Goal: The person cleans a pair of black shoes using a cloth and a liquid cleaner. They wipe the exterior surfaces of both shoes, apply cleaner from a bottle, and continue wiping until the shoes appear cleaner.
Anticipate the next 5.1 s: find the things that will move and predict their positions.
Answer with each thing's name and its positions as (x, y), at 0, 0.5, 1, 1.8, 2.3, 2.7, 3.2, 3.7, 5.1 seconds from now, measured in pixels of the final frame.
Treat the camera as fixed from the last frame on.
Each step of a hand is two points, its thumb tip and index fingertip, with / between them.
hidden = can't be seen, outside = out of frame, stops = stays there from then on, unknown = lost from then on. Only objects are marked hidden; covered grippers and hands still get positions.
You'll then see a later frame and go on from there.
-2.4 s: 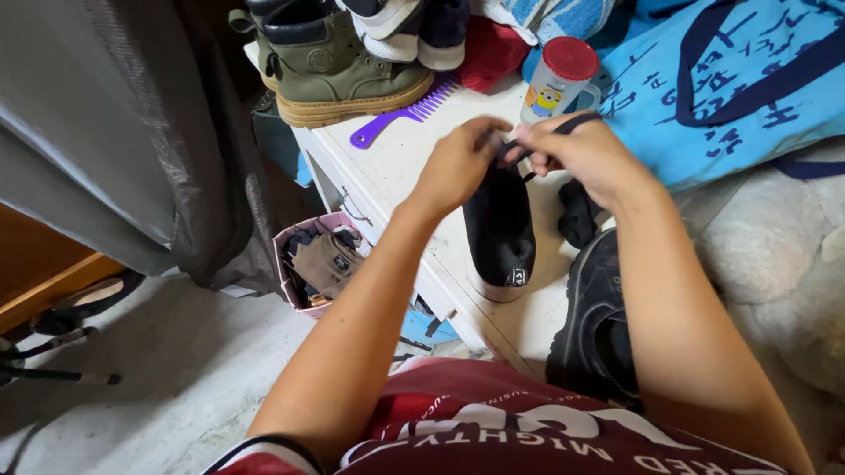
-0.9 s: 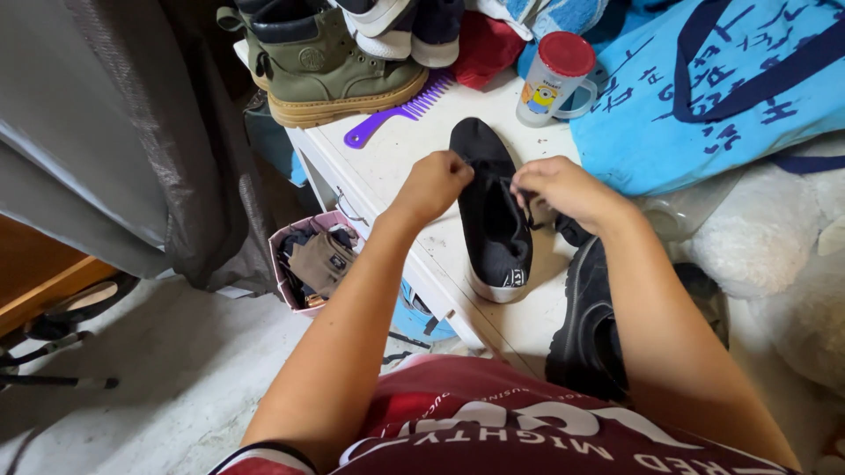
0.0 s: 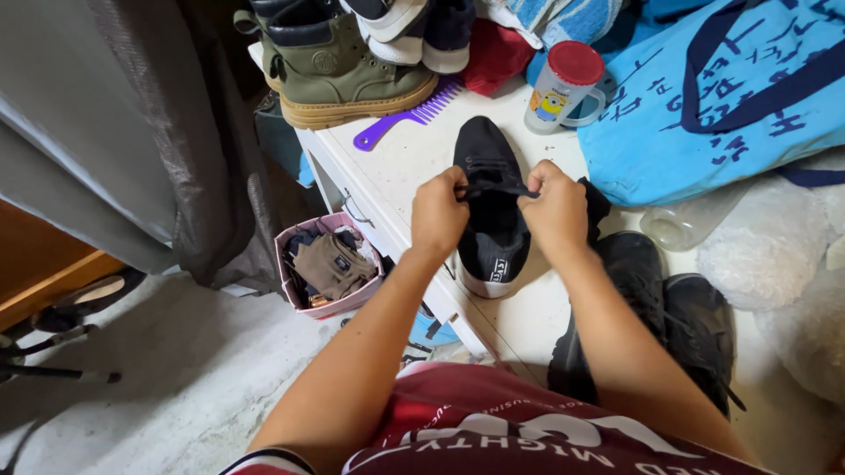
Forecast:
black sneaker with white sole: (492, 207) (492, 216) (493, 214) (493, 219) (492, 209) (490, 208) (492, 201) (491, 193) (465, 164)
black cloth: (595, 205) (595, 205) (595, 205) (595, 205) (595, 205) (595, 205) (595, 205) (595, 205) (475, 239)
left hand: (464, 200)/(465, 186) (476, 128)/(487, 144) (492, 169)/(505, 148) (495, 159)/(494, 139) (470, 148)/(470, 150) (471, 166)/(450, 166) (453, 195)/(451, 182) (457, 190)/(444, 183) (461, 197)/(451, 190)
right hand: (526, 196)/(538, 190) (532, 143)/(518, 142) (512, 159)/(503, 152) (502, 155)/(510, 148) (514, 166)/(534, 163) (526, 184)/(557, 172) (530, 207)/(548, 211) (526, 202)/(539, 210) (476, 203)/(484, 215)

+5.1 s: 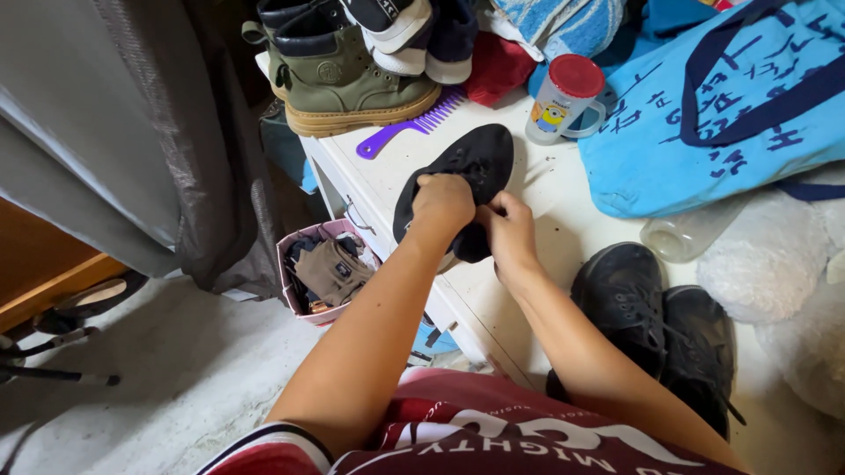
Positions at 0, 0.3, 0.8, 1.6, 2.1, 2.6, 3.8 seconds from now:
black sneaker with white sole: (465, 169) (464, 173) (473, 179) (476, 179) (501, 191) (483, 184) (446, 186)
black cloth: (471, 243) (465, 244) (471, 249) (523, 159) (587, 120) (526, 165) (550, 161)
left hand: (461, 202)/(450, 194) (458, 199)/(451, 192) (466, 149)/(476, 157) (474, 205)/(485, 201) (486, 208)/(517, 192) (487, 211)/(502, 207) (491, 236)/(483, 246)
right hand: (475, 208)/(483, 219) (475, 218)/(479, 224) (478, 221)/(484, 227) (522, 151)/(522, 137) (569, 126)/(568, 118) (544, 158)/(533, 148) (523, 162)/(513, 149)

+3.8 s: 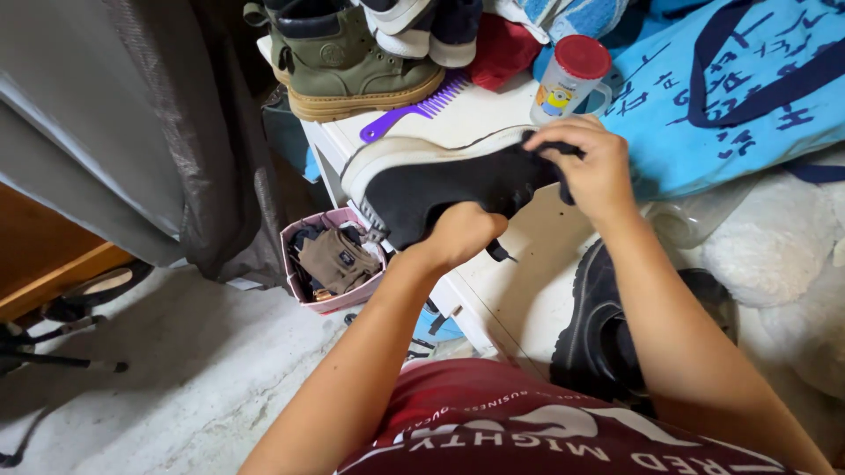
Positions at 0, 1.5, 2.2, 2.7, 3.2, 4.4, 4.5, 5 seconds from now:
black sneaker with white sole: (449, 178) (481, 146) (470, 157) (511, 171) (480, 195) (502, 209) (521, 175) outside
black cloth: (557, 152) (510, 189) (515, 157) (561, 81) (522, 220) (544, 175) (563, 122) (618, 175)
left hand: (494, 229)/(486, 239) (436, 166)/(466, 146) (433, 165)/(457, 143) (478, 174)/(506, 155) (463, 176)/(477, 173) (496, 185)/(478, 172) (512, 153)/(495, 147) (493, 96)/(471, 25)
right hand: (527, 154)/(518, 140) (505, 182)/(494, 169) (502, 147)/(505, 136) (546, 80)/(547, 66) (514, 194)/(514, 183) (527, 182)/(534, 166) (547, 126)/(558, 98) outside

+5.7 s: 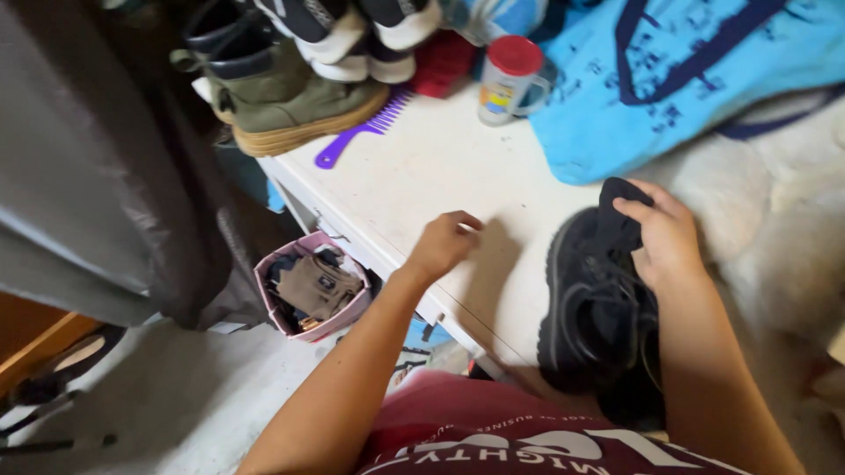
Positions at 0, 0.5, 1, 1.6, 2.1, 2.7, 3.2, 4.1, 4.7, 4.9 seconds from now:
black cloth: (621, 214) (567, 172) (430, 208) (352, 194) (491, 174) (520, 177) (506, 180) (426, 167) (403, 181) (466, 139)
black leather lace-up shoe: (588, 301) (562, 286) (280, 267) (275, 262) (393, 226) (443, 217) (448, 210) (379, 215) (373, 215) (397, 196)
left hand: (477, 236)/(479, 225) (539, 276)/(524, 242) (239, 267)/(241, 253) (227, 275)/(222, 257) (359, 213)/(367, 190) (421, 196)/(435, 208) (438, 194)/(446, 196) (446, 221)/(449, 217) (445, 229)/(452, 222) (432, 217)/(434, 202)
right hand: (619, 203)/(622, 184) (566, 164)/(576, 129) (443, 228)/(436, 207) (404, 206)/(397, 200) (490, 167)/(488, 148) (522, 169)/(522, 147) (505, 172)/(501, 150) (465, 170)/(425, 162) (451, 185)/(407, 179) (468, 152)/(432, 136)

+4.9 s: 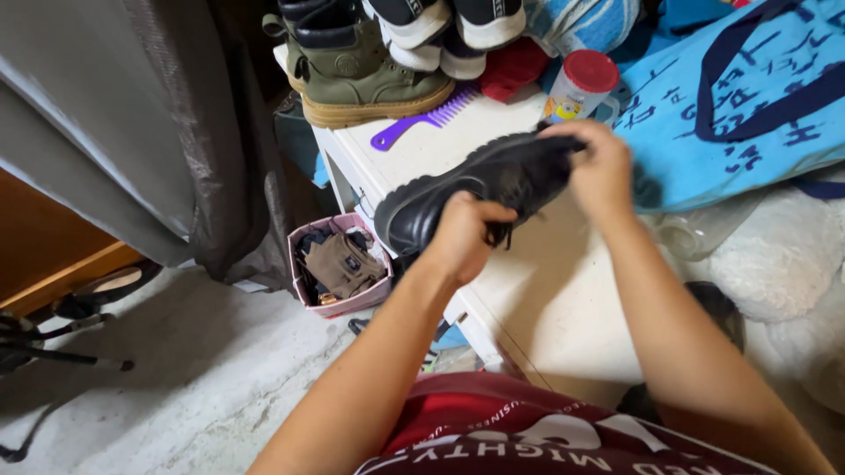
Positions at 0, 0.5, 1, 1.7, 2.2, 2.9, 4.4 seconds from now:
black cloth: (565, 145) (512, 175) (544, 160) (535, 174) (521, 222) (548, 173) (619, 244)
black leather lace-up shoe: (478, 187) (480, 186) (499, 173) (486, 184) (480, 203) (495, 208) (487, 213)
black leather lace-up shoe: (713, 319) (713, 319) (713, 319) (713, 319) (713, 319) (713, 319) (574, 271)
left hand: (510, 214)/(514, 200) (490, 191)/(508, 180) (427, 165)/(489, 153) (438, 182)/(474, 164) (446, 187)/(485, 178) (467, 168)/(529, 177) (605, 336)/(608, 361)
right hand: (563, 159)/(532, 135) (560, 172)/(519, 149) (550, 172)/(522, 138) (527, 181)/(528, 148) (515, 221)/(505, 200) (570, 179)/(534, 157) (636, 239)/(645, 223)

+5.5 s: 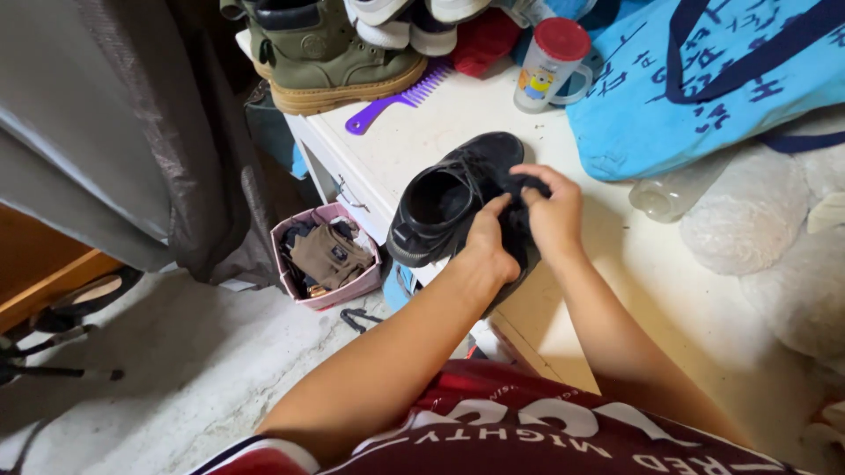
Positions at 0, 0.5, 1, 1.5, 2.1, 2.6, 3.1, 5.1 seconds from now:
black cloth: (527, 187) (531, 191) (515, 206) (586, 147) (578, 166) (562, 173) (579, 174) (593, 295)
black leather lace-up shoe: (512, 244) (518, 213) (535, 179) (538, 201) (533, 175) (531, 204) (524, 203) (497, 235)
left hand: (505, 192)/(524, 199) (492, 180)/(524, 176) (475, 163)/(541, 173) (504, 164)/(561, 172) (468, 147)/(534, 151) (493, 161)/(534, 165) (505, 168)/(528, 166) (504, 239)/(509, 232)
right hand: (521, 196)/(511, 178) (556, 193)/(532, 173) (535, 215)/(507, 190) (590, 162)/(553, 136) (584, 171)/(557, 146) (568, 183)/(550, 158) (581, 187)/(574, 166) unknown

